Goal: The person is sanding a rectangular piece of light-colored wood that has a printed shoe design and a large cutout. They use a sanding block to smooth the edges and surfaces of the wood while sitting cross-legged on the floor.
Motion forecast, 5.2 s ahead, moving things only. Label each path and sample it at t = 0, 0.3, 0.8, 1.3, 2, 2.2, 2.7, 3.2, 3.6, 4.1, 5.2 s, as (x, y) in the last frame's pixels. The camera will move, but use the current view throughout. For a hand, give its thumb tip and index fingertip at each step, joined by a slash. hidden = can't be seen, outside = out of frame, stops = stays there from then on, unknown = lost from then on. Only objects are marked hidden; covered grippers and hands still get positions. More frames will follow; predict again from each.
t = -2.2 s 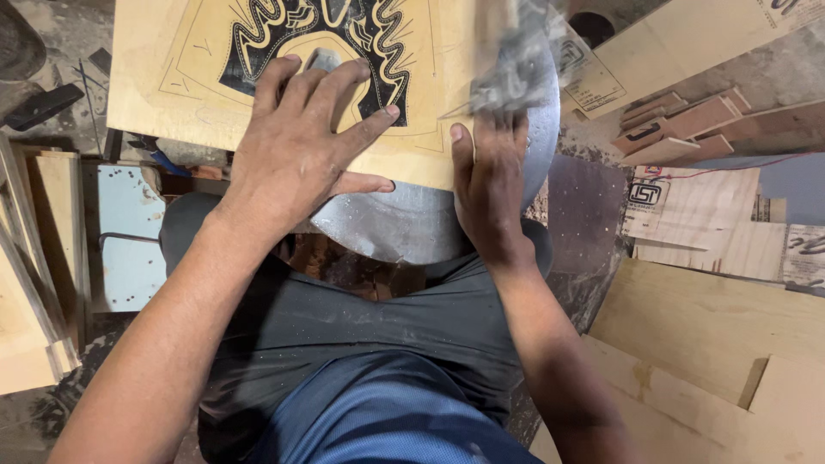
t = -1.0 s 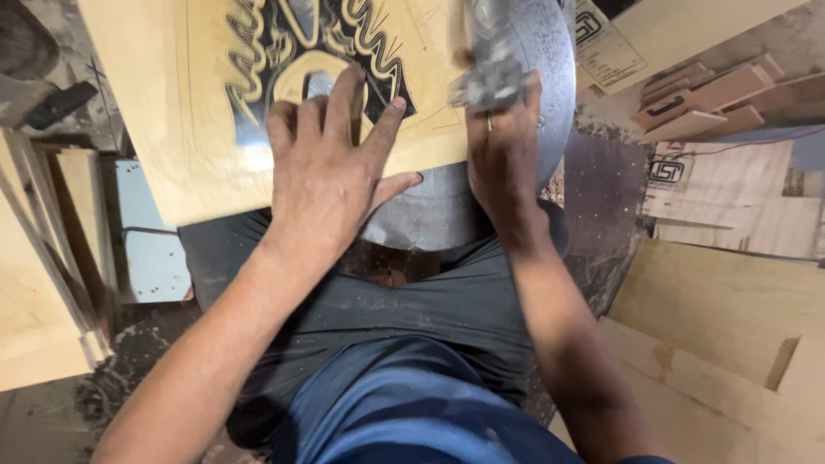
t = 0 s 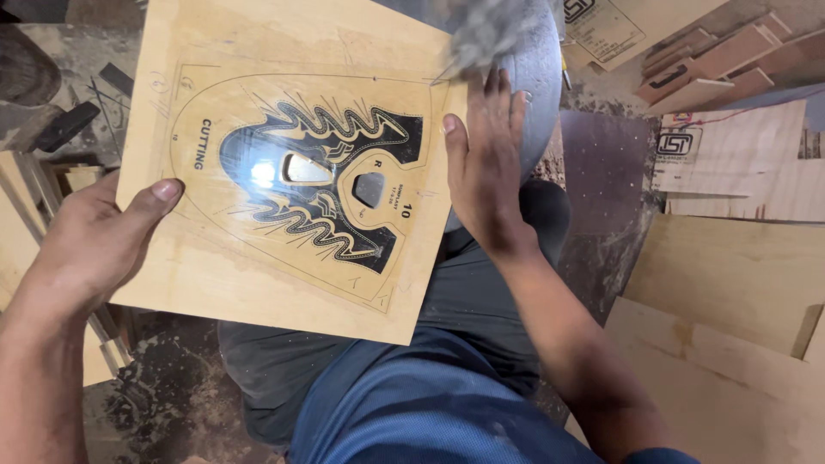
left hand: (173, 185)/(180, 183) (183, 194)/(181, 194) (185, 194)/(184, 196) (181, 194)/(181, 192) (186, 196)/(192, 191) (191, 203)/(196, 198) (192, 202)/(200, 195) (193, 206)/(199, 201) (195, 203)/(203, 194) (199, 212)/(207, 202) (211, 213)/(202, 198)
right hand: (454, 121)/(477, 70) (454, 113)/(471, 66) (457, 107)/(476, 63) (454, 102)/(469, 63) (451, 96)/(452, 79) (450, 92)/(461, 53) (454, 91)/(446, 69) (452, 90)/(455, 67) (452, 76)/(481, 18) (450, 74)/(452, 66) (445, 49)/(454, 25)

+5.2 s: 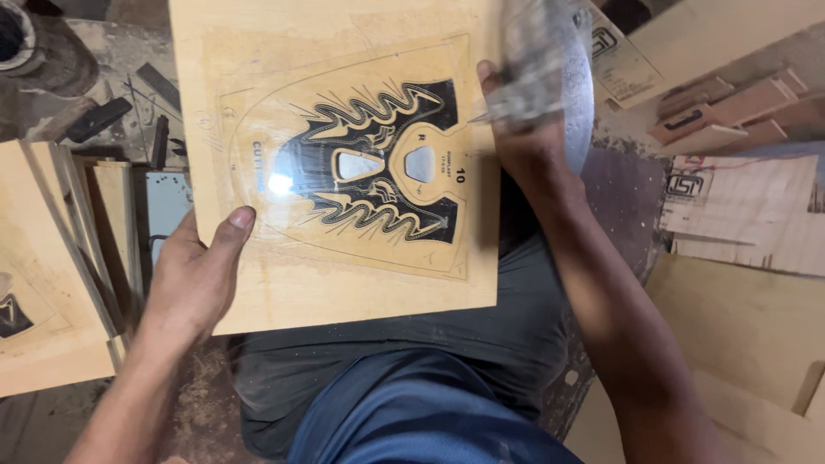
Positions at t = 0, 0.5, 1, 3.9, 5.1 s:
light plywood board with printed black shoe pattern: (344, 166) (345, 175) (380, 205) (471, 213) (527, 176)
right hand: (489, 74)/(500, 52) (477, 77)/(483, 66) (539, 191)/(551, 152) (562, 288)/(593, 255) (652, 149)/(648, 125)

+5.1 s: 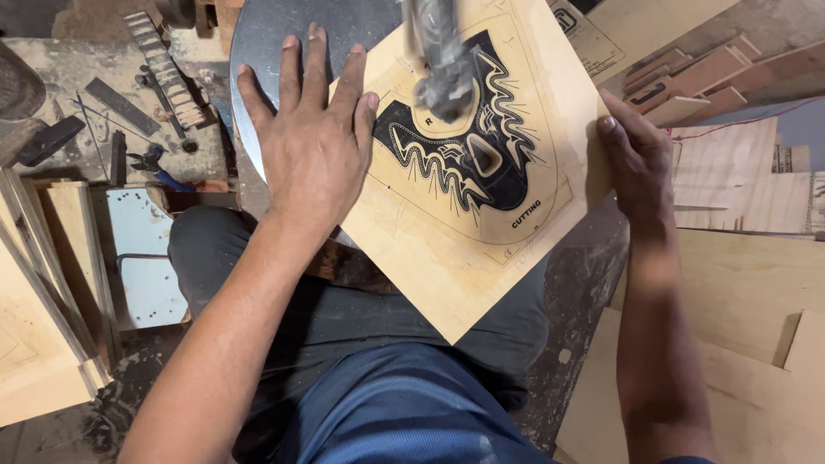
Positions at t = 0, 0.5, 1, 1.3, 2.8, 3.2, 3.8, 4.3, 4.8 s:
light plywood board with printed black shoe pattern: (482, 160) (484, 156) (479, 159) (465, 169) (420, 189) (410, 180) (410, 168) (403, 177) (389, 171)
left hand: (369, 94)/(354, 50) (367, 89)/(354, 47) (363, 76)/(358, 39) (364, 69)/(365, 33) (394, 45)/(374, 24) unknown
right hand: (605, 121)/(600, 98) (607, 114)/(602, 91) (607, 133)/(601, 108) (596, 171)/(597, 141) (513, 287)/(556, 247) (480, 81)/(472, 57) (477, 67)/(459, 61) (479, 77)/(466, 51) (476, 77)/(464, 33)

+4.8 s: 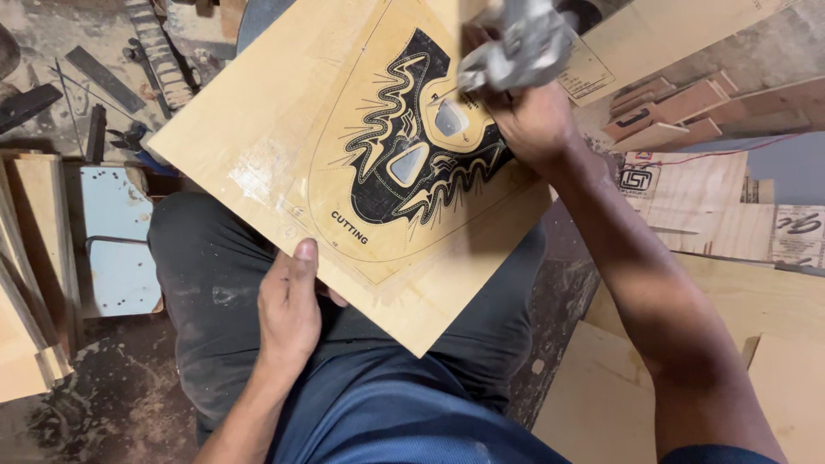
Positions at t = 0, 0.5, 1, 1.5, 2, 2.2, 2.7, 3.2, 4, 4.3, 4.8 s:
light plywood board with printed black shoe pattern: (397, 168) (388, 164) (384, 155) (380, 144) (386, 138) (384, 135) (377, 123) (381, 99) (388, 71) stops
left hand: (304, 245)/(338, 250) (270, 221)/(292, 207) (327, 254)/(319, 230) (351, 266)/(358, 251) (352, 265)/(350, 242) (342, 261)/(338, 235) (300, 234)/(299, 210) (259, 164)/(236, 119) (243, 75)/(229, 64) (245, 59)/(232, 55) (242, 63)/(231, 61)
right hand: (489, 85)/(482, 40) (491, 100)/(497, 57) (487, 82)/(493, 32) (493, 83)/(499, 29) (494, 75)/(493, 36) (494, 81)/(495, 44) (499, 108)/(503, 63) (499, 134)/(526, 81) (495, 160)/(537, 108) stops

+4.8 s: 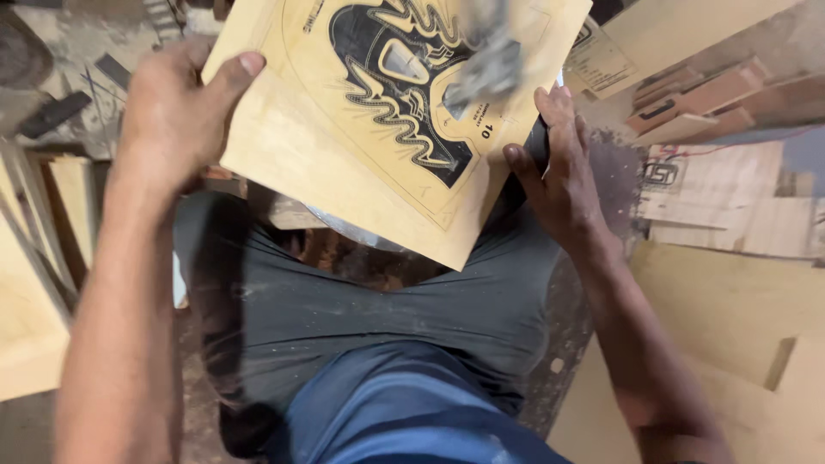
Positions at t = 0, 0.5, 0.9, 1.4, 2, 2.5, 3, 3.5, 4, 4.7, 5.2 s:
light plywood board with printed black shoe pattern: (396, 57) (396, 42) (404, 36) (419, 27) (426, 15) (449, 29) (465, 26) (489, 22) (510, 40) (529, 42) (502, 30)
left hand: (251, 60)/(241, 57) (249, 29)/(242, 35) (263, 12)/(258, 9) outside (417, 161)/(392, 89) (452, 200)/(399, 111) (422, 158)/(390, 86) (406, 111)/(383, 38) (405, 82)/(397, 23) (405, 57)/(409, 14) (412, 77)/(401, 9)
right hand: (509, 152)/(542, 96) (506, 148)/(545, 95) (506, 143)/(545, 92) (508, 151)/(551, 109) (496, 156)/(567, 108) (576, 67)/(603, 20) (592, 98)/(614, 58) (588, 135)/(614, 94) (573, 175)/(608, 138) (570, 186)/(603, 153) (585, 149)/(612, 119)

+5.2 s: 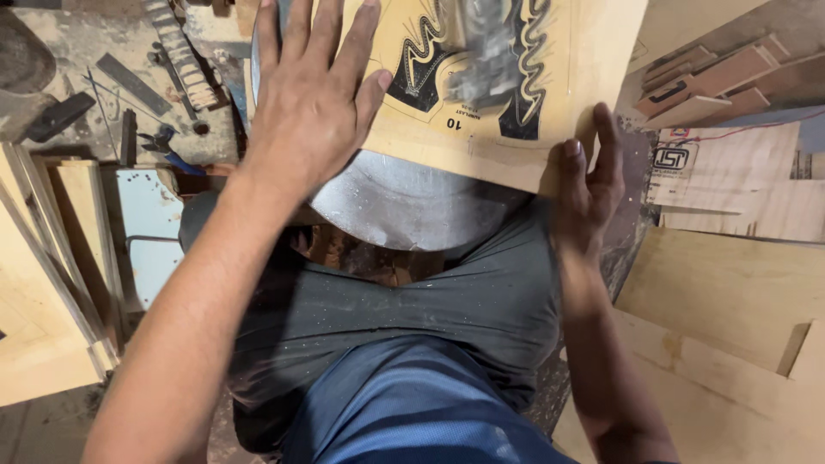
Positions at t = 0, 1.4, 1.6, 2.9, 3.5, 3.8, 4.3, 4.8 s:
light plywood board with printed black shoe pattern: (480, 19) (410, 3) (407, 6) outside (307, 21) (293, 69) (300, 66) (305, 67)
left hand: (385, 73)/(368, 1) (439, 182)/(390, 98) (437, 183)/(389, 96) (430, 182)/(383, 104) (183, 84)/(154, 50) (192, 166)/(209, 140) (198, 159)/(209, 129) (200, 161)/(213, 131)
right hand: (573, 143)/(602, 109) outside outside (425, 149)/(485, 85) (450, 142)/(473, 105) (469, 131)/(472, 84) stops

